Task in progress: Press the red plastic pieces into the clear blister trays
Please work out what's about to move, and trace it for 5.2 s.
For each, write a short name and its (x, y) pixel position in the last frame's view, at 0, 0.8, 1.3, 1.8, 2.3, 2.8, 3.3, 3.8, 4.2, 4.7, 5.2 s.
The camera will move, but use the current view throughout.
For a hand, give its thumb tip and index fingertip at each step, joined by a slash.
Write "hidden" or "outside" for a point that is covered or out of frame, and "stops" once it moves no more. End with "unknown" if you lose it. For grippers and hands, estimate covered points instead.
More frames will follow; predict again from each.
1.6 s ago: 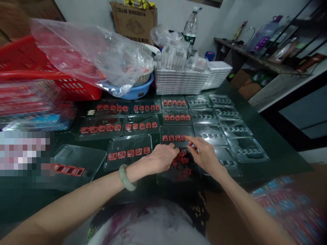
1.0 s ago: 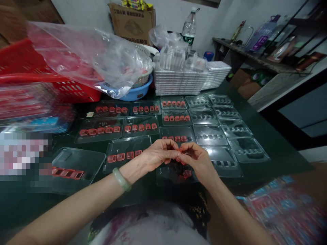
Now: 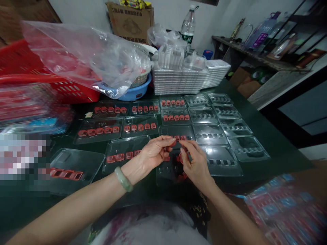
small red plastic piece: (177, 140) (189, 145) (189, 137) stops
small red plastic piece: hidden hidden (166, 158) (167, 159) (169, 151) (160, 149) hidden hidden hidden hidden hidden
small red plastic piece: hidden hidden hidden hidden hidden hidden hidden hidden hidden (182, 155) (174, 159)
left hand: (175, 141)/(173, 139) (189, 142)/(189, 141) (173, 145)/(174, 141) (166, 162)/(170, 160) (170, 150)/(172, 153) (160, 149)/(160, 150) (156, 150)/(156, 151) outside (158, 163)/(162, 159) (182, 158)/(181, 158) (174, 160)/(173, 160)
right hand: (182, 151)/(178, 143) (193, 147)/(190, 144) (191, 137)/(189, 137) (193, 139)/(189, 134) (171, 154)/(168, 148) (166, 145)/(164, 142) (158, 154)/(153, 142) (191, 149)/(186, 143) (190, 167)/(183, 160) (191, 161)/(188, 155) (176, 165)/(173, 161)

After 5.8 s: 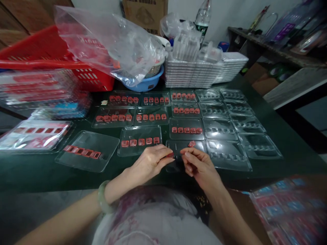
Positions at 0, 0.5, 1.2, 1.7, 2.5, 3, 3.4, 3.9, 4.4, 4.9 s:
small red plastic piece: hidden (195, 167) (193, 167) (193, 158) (188, 159) (181, 163) (182, 165) (185, 160) (183, 161) (184, 156)
left hand: (174, 159)/(175, 158) (180, 159)/(172, 160) (174, 161)/(179, 141) (194, 161)/(197, 159) (186, 161)/(194, 158) (180, 163)/(185, 162) (183, 165)/(186, 166) (179, 162)/(189, 163) (186, 159)/(183, 156) (182, 158)/(184, 158)
right hand: (187, 154)/(183, 153) (201, 154)/(197, 151) (198, 168)/(193, 166) (196, 162)/(192, 159) (189, 162)/(185, 169) (184, 165)/(180, 169) (183, 168)/(180, 166) (191, 165)/(185, 163) (187, 165)/(185, 157) (187, 159)/(185, 156)

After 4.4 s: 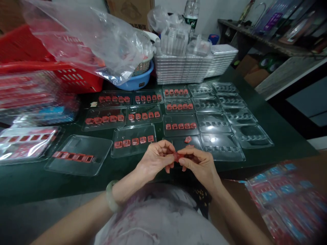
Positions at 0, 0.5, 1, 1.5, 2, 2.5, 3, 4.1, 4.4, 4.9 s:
small red plastic piece: hidden hidden hidden (191, 160) (193, 159) (187, 154) (182, 154) stops
small red plastic piece: (188, 140) (188, 140) (188, 140) (188, 140) (188, 140) (188, 140) (188, 140) (187, 140) (190, 141) (196, 144)
left hand: (179, 155)/(176, 152) (174, 155)/(177, 155) (161, 148)/(163, 146) (177, 155)/(182, 152) (182, 154)/(186, 151) (188, 154)/(188, 159) (168, 139)/(169, 140) (183, 138)/(185, 137) (190, 138)/(186, 139) (200, 143)/(196, 144)
right hand: (180, 161)/(178, 154) (181, 155)/(178, 153) (177, 156)/(175, 156) (206, 153)/(201, 147) (194, 159)/(195, 160) (191, 161)/(189, 150) (185, 154)/(183, 151) (184, 155)/(182, 146) (198, 147)/(195, 139) (196, 150)/(194, 145)

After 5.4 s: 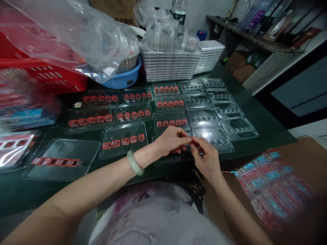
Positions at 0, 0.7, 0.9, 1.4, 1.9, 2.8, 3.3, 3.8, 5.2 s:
small red plastic piece: (192, 140) (195, 142) (196, 142) (195, 145) (190, 145) (192, 148) (191, 150) (201, 145) hidden
left hand: (195, 140)/(191, 142) (197, 142)/(195, 141) (196, 144)/(198, 137) (193, 144)/(195, 141) (191, 144)/(192, 146) (193, 146)/(191, 148) (193, 149)/(192, 145) (200, 144)/(196, 144) (184, 142)/(184, 142)
right hand: (193, 146)/(190, 138) (196, 147)/(197, 142) (196, 149)/(198, 140) (197, 151)/(197, 143) (195, 147)/(190, 148) (197, 150)/(193, 145) (195, 153)/(191, 145) (203, 148)/(202, 143) (189, 148)/(188, 136)

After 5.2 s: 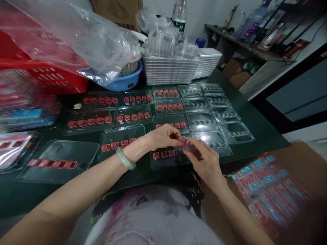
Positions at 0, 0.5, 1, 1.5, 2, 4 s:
small red plastic piece: (184, 141) (186, 145) (183, 149) (181, 152) (181, 153) (185, 154)
left hand: (184, 145)/(183, 145) (188, 150)/(191, 150) (170, 141)/(173, 136) (169, 142)/(172, 140) (168, 144)/(172, 142) (123, 104)/(127, 97)
right hand: (189, 151)/(188, 139) (190, 148)/(186, 142) (183, 151)/(180, 149) (178, 151)/(182, 154) (182, 155)/(179, 152) unknown

